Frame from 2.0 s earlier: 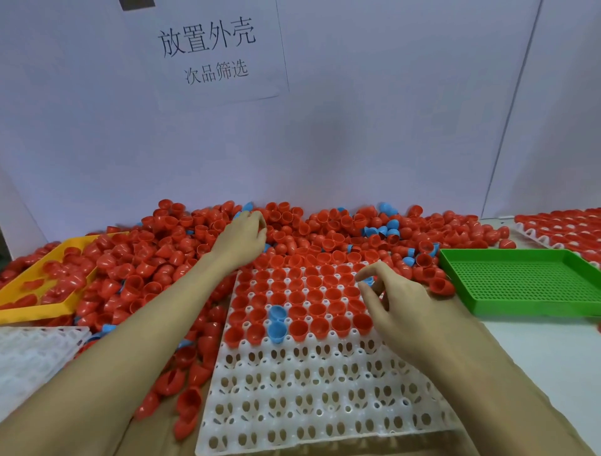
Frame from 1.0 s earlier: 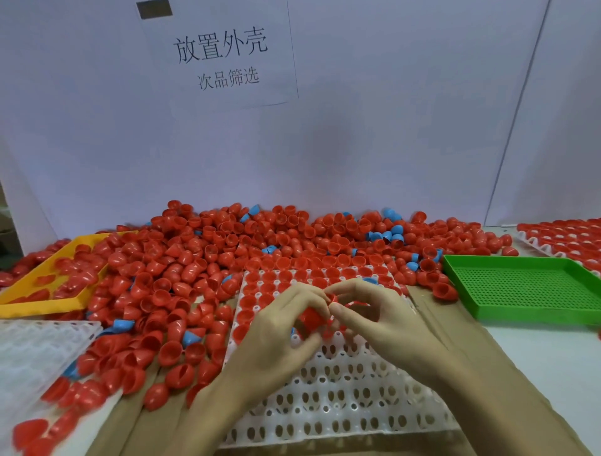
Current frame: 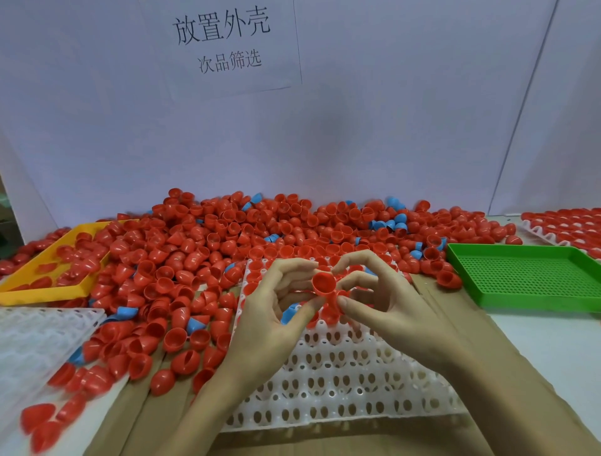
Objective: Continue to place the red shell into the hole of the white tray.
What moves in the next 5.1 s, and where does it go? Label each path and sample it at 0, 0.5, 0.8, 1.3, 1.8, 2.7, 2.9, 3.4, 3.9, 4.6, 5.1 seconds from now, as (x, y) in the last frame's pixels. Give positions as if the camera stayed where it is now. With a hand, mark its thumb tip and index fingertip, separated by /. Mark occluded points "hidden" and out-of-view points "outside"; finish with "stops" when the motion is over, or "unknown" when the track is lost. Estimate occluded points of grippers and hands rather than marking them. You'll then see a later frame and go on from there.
red double-cup shell: (326, 288) (390, 288) (392, 293) (409, 293) hidden hidden hidden hidden hidden hidden (407, 295)
red double-cup shell: hidden hidden hidden hidden hidden hidden hidden (323, 220) (322, 300) (327, 288) (247, 318)
left hand: (323, 298)/(316, 267) (318, 302)/(322, 296) (311, 310)/(314, 302) (307, 310)/(310, 302) (290, 296)/(287, 281) (323, 223)/(317, 218) (355, 230)/(339, 219) (330, 229)/(333, 209) (336, 310)/(318, 245) (316, 286)/(316, 295) (277, 328)/(249, 322)
right hand: (338, 301)/(336, 272) (387, 286)/(377, 280) (396, 291)/(386, 288) (418, 287)/(401, 285) (396, 282)/(389, 281) (381, 276)/(375, 279) (385, 274)/(374, 278) (380, 276)/(371, 278) (337, 303)/(329, 286) (342, 293)/(335, 304) (324, 338)/(322, 318)

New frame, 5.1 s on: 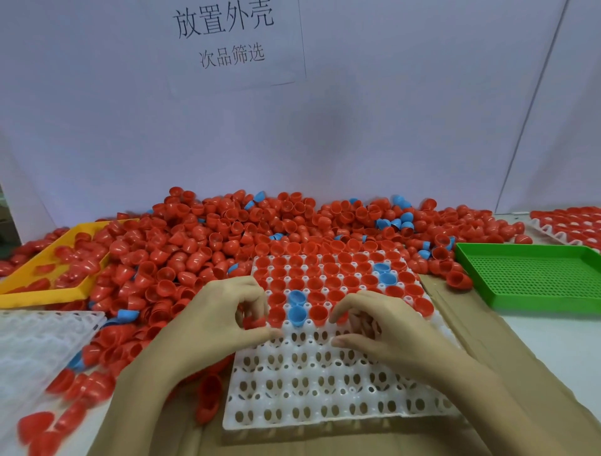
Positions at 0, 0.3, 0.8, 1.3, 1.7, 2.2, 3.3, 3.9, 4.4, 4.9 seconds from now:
red double-cup shell: (254, 322) (248, 354) (251, 349) stops
red double-cup shell: hidden hidden hidden hidden hidden (227, 239) (312, 299) (275, 338) (271, 350) (271, 350)
left hand: (285, 332)/(256, 326) (290, 326)/(252, 354) (275, 324)/(260, 330) (232, 241)/(231, 233) (235, 237)/(245, 217) (234, 245)/(228, 234) (303, 294)/(307, 292) (305, 358)/(272, 345) (262, 288)/(255, 309) (186, 299)/(186, 288)
right hand: (333, 343)/(331, 322) (334, 342)/(332, 322) (335, 342)/(334, 322) (337, 331)/(335, 321) (337, 330)/(336, 321) (336, 328)/(334, 320) (336, 308)/(327, 289) (332, 312)/(325, 281) (337, 309)/(326, 285) (336, 310)/(324, 296)

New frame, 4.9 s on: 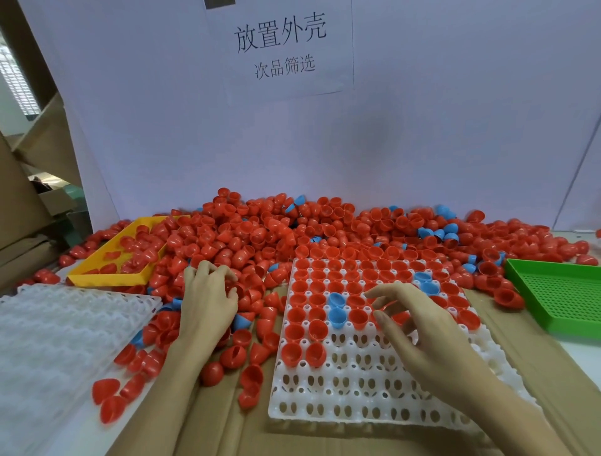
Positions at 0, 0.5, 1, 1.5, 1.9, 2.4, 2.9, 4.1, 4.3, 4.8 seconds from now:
red double-cup shell: hidden (234, 277) (361, 290) (358, 288) (362, 301) (360, 300) (359, 308) (339, 349) stops
left hand: (231, 293)/(231, 282) (239, 278)/(237, 262) (344, 299)/(355, 279) (359, 304)/(355, 283) (301, 268)/(291, 257) (336, 298)/(338, 289) (340, 304)/(357, 290) (351, 336)/(346, 336) (299, 284)/(296, 289) (237, 285)/(223, 283)
right hand: (377, 316)/(366, 301) (378, 316)/(366, 301) (370, 318)/(373, 259) (358, 325)/(366, 286) (369, 316)/(369, 290) (367, 317)/(368, 292) (374, 310)/(357, 292) (381, 312)/(366, 301) stops

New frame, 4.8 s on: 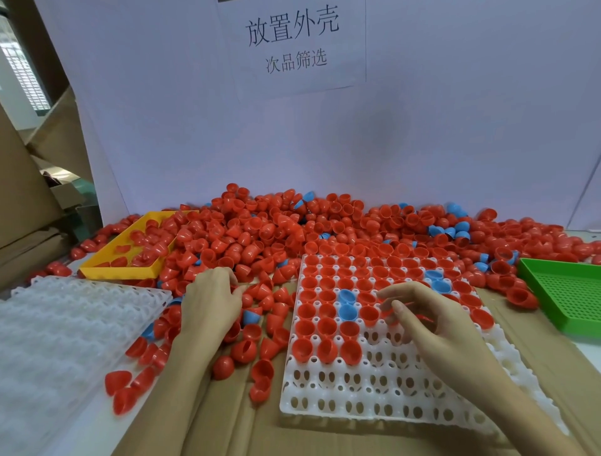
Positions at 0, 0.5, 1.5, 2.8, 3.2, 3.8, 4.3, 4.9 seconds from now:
red double-cup shell: hidden (279, 271) (380, 279) (376, 346) stops
left hand: (246, 280)/(232, 278) (296, 269)/(296, 260) (286, 284)/(304, 265) (381, 346)/(381, 340) (381, 343)/(382, 334) (378, 333)/(385, 316) (311, 256)/(314, 263) (264, 238)/(255, 227)
right hand: (395, 309)/(380, 298) (395, 307)/(381, 298) (386, 306)/(385, 283) (409, 298)/(399, 287) (406, 302)/(394, 290) (404, 302)/(394, 290) (404, 301)/(395, 292) (408, 298)/(398, 290)

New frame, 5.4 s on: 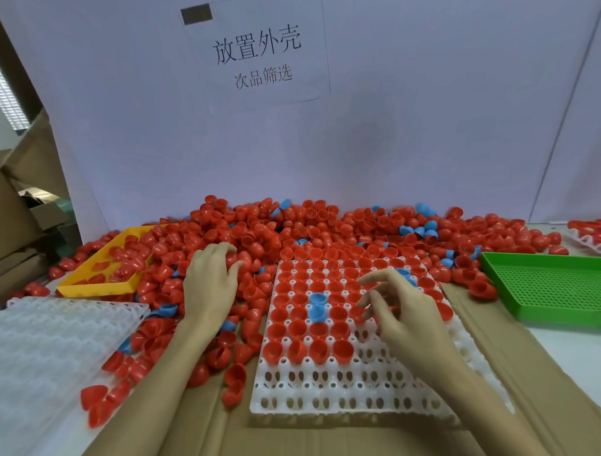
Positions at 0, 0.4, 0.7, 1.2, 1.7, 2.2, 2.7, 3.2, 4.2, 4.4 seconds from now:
red double-cup shell: (232, 260) (316, 272) (329, 291) (339, 282) (322, 276) (337, 307) (337, 301) (341, 304) (357, 348) (361, 342)
left hand: (238, 261)/(232, 247) (301, 275)/(307, 260) (310, 281)/(323, 271) (265, 273)/(290, 268) (324, 277)/(333, 286) (261, 249)/(282, 263) (334, 304)/(330, 291) (334, 303)/(331, 298) (373, 355)/(377, 349) (364, 335)/(368, 330)
right hand: (374, 296)/(361, 288) (354, 304)/(351, 275) (343, 311)/(341, 278) (353, 298)/(352, 286) (331, 328)/(334, 287) (341, 315)/(345, 284) (340, 318)/(345, 285) (340, 319)/(342, 286) (372, 283)/(362, 274) (371, 284)/(361, 276)

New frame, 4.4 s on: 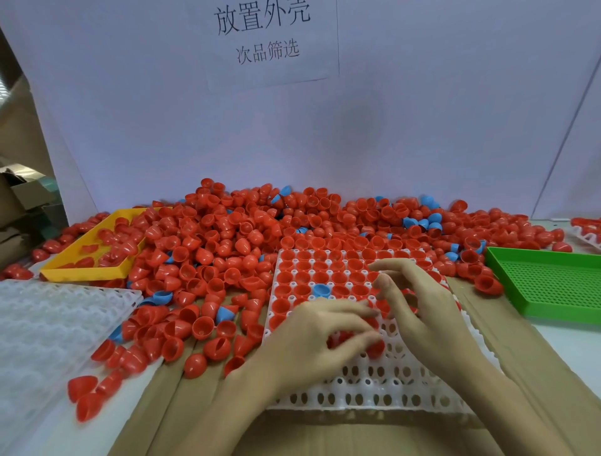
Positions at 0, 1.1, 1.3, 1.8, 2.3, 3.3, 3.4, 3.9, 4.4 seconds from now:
red double-cup shell: hidden (343, 305) (350, 291) (354, 297) (391, 302) (395, 338) stops
red double-cup shell: hidden hidden hidden hidden hidden hidden hidden (242, 265) (286, 246)
left hand: (374, 330)/(377, 325) (351, 316)/(355, 264) (348, 308)/(345, 270) (341, 297)/(340, 266) (342, 306)/(349, 306) (345, 303)/(352, 300) (300, 273)/(306, 270) (245, 268)/(246, 256) (281, 254)/(279, 239)
right hand: (382, 277)/(370, 268) (350, 308)/(341, 289) (360, 298)/(351, 290) (373, 293)/(348, 286) (396, 297)/(387, 294) (381, 310)/(386, 316) (382, 304)/(384, 311) (379, 301)/(375, 309) (378, 294)/(372, 289)

